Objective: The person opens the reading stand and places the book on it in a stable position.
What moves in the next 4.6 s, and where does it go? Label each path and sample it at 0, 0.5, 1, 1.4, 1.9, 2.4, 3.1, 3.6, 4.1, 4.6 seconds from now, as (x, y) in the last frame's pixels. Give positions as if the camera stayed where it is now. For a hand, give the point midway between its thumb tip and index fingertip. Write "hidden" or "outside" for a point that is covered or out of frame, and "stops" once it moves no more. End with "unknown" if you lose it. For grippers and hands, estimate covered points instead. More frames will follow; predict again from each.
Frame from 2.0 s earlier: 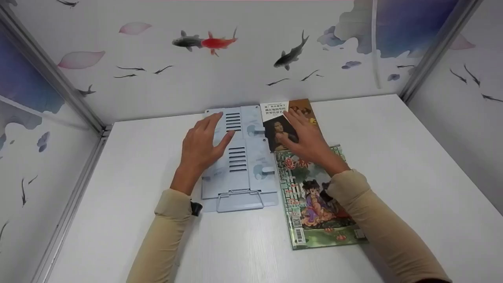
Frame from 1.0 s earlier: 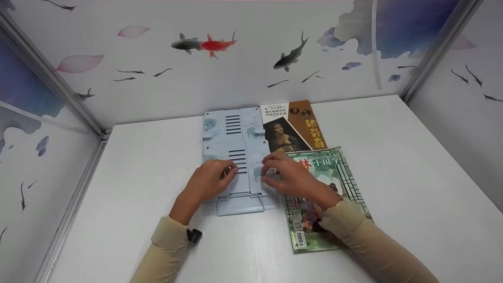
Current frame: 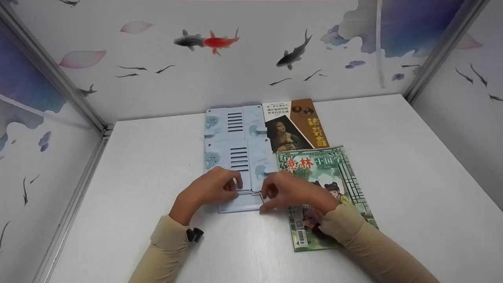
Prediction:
left hand: (243, 192) (244, 192) (244, 192) (243, 193) (244, 196) (243, 201) (223, 165) (215, 162) (212, 158) (206, 153)
right hand: (266, 205) (267, 204) (267, 203) (267, 204) (267, 205) (267, 207) (263, 187) (274, 169) (274, 167) (278, 161)

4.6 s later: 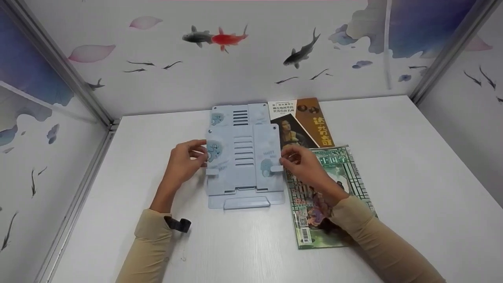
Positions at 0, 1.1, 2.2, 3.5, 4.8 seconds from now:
light blue folding reading stand: (244, 165) (244, 171) (233, 173) (236, 175) (241, 174)
left hand: (211, 149) (215, 142) (211, 128) (216, 128) (244, 123)
right hand: (283, 159) (277, 187) (247, 206) (275, 186) (272, 193)

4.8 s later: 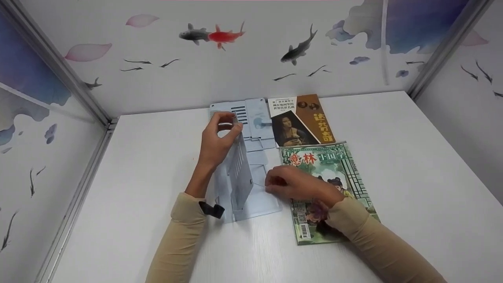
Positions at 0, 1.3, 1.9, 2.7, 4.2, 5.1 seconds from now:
left hand: (242, 121) (241, 134) (240, 139) (226, 148) (209, 163) (255, 160)
right hand: (270, 190) (253, 201) (249, 203) (262, 203) (282, 159) (316, 170)

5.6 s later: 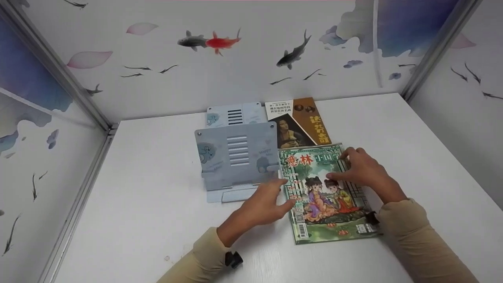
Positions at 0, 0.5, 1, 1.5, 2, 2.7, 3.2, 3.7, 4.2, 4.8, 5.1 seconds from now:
green illustrated magazine: (324, 191) (325, 190) (331, 189) (329, 186) (307, 151) (260, 111) (264, 108) (262, 111) stops
left hand: (295, 190) (306, 188) (304, 182) (300, 179) (276, 153) (220, 122) stops
right hand: (338, 168) (344, 174) (345, 174) (345, 173) (341, 139) (305, 121) stops

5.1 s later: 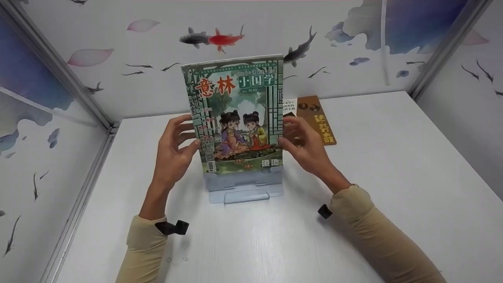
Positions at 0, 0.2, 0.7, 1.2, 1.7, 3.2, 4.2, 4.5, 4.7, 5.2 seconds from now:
light blue folding reading stand: (244, 182) (244, 182) (244, 182) (244, 182) (243, 197) (215, 196) (207, 177) stops
green illustrated magazine: (237, 118) (238, 119) (237, 137) (239, 142) (235, 145) (193, 147) (186, 129) stops
left hand: (201, 130) (201, 129) (201, 143) (205, 147) (201, 151) (158, 161) (150, 133) (174, 133) (211, 137) (254, 150)
right hand: (283, 131) (283, 130) (281, 139) (282, 147) (279, 160) (240, 149) (234, 136) (243, 134) (248, 141) (265, 142)

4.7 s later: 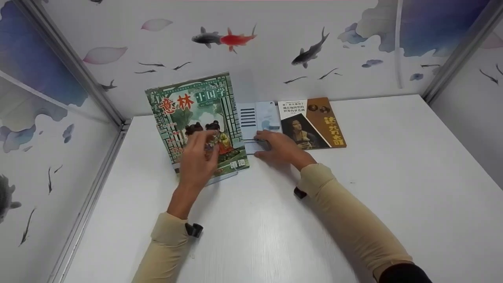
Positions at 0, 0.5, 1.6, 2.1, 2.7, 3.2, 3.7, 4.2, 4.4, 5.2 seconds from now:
light blue folding reading stand: (252, 126) (263, 127) (284, 149) (287, 155) stops
brown and white portrait book: (311, 123) (322, 123) (338, 125) stops
left hand: (222, 141) (264, 156) (276, 177) (280, 184) (278, 182) (278, 180) (279, 181) (279, 182) (279, 183) (271, 160)
right hand: (258, 145) (275, 148) (299, 176) (304, 183) (306, 180) (306, 181) (307, 182) (308, 186) (307, 187) (319, 154)

